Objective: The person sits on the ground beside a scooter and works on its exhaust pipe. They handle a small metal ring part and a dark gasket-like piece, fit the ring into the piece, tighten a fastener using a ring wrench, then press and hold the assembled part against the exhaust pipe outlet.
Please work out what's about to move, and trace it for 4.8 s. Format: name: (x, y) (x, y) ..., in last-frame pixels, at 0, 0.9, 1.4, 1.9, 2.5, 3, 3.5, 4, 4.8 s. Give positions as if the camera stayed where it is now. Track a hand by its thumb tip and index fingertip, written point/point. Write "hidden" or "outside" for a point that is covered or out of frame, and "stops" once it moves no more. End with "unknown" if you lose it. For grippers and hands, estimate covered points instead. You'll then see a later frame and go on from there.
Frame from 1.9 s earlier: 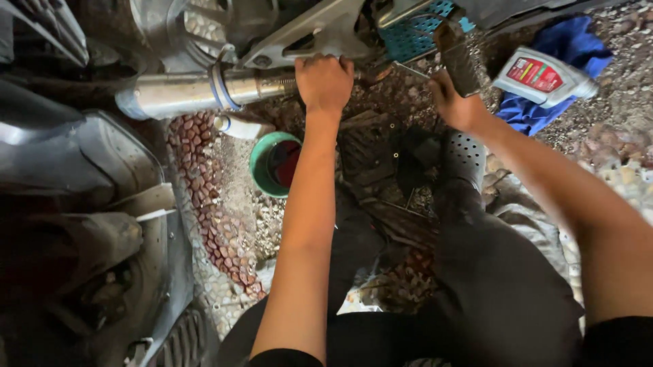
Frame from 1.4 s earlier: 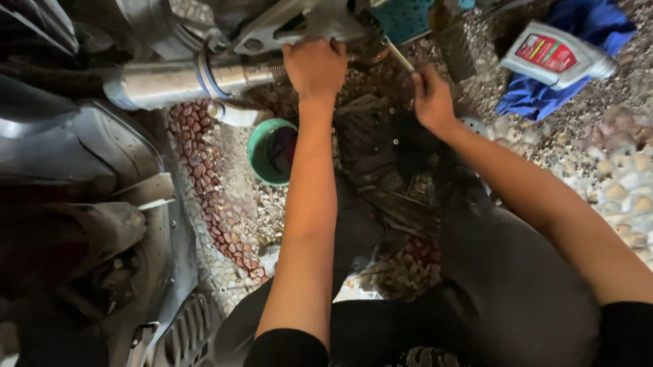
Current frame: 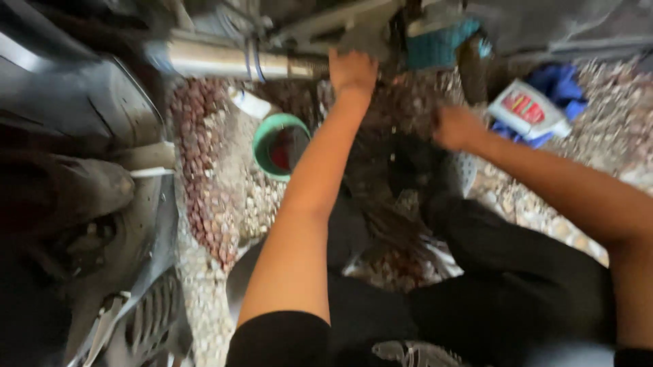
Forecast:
metal ring wrench: hidden hidden (413, 74) (432, 82) (434, 74) (435, 67) (438, 67) (434, 71) (424, 80)
right hand: (433, 128)/(438, 122) (429, 71)/(432, 67) (417, 97)/(418, 84) (443, 105)/(445, 85) (455, 73)/(450, 62) (450, 62)/(448, 55) (452, 63)/(449, 51) (450, 65)/(445, 57) (429, 98)/(432, 91)

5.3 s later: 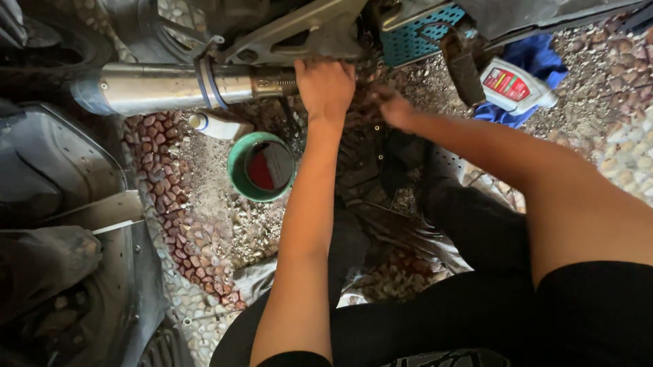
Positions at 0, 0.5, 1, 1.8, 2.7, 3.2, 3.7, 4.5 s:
metal ring wrench: (368, 85) (381, 82) (390, 70) (383, 63) (402, 67) (393, 76) (369, 83) (399, 66)
right hand: (374, 95)/(368, 98) (404, 88)/(395, 76) (402, 68)/(402, 65) (394, 54)/(395, 46) (415, 61)/(425, 47) (397, 83)/(403, 89) (354, 100)/(347, 106) (414, 76)/(417, 71)

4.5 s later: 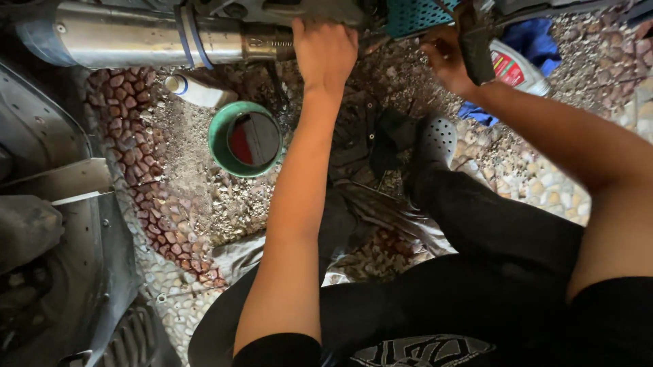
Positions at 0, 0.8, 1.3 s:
metal ring wrench: (406, 37) (388, 34) (394, 32)
right hand: (422, 49)/(424, 43) (391, 25)/(395, 20) (402, 20)/(399, 12)

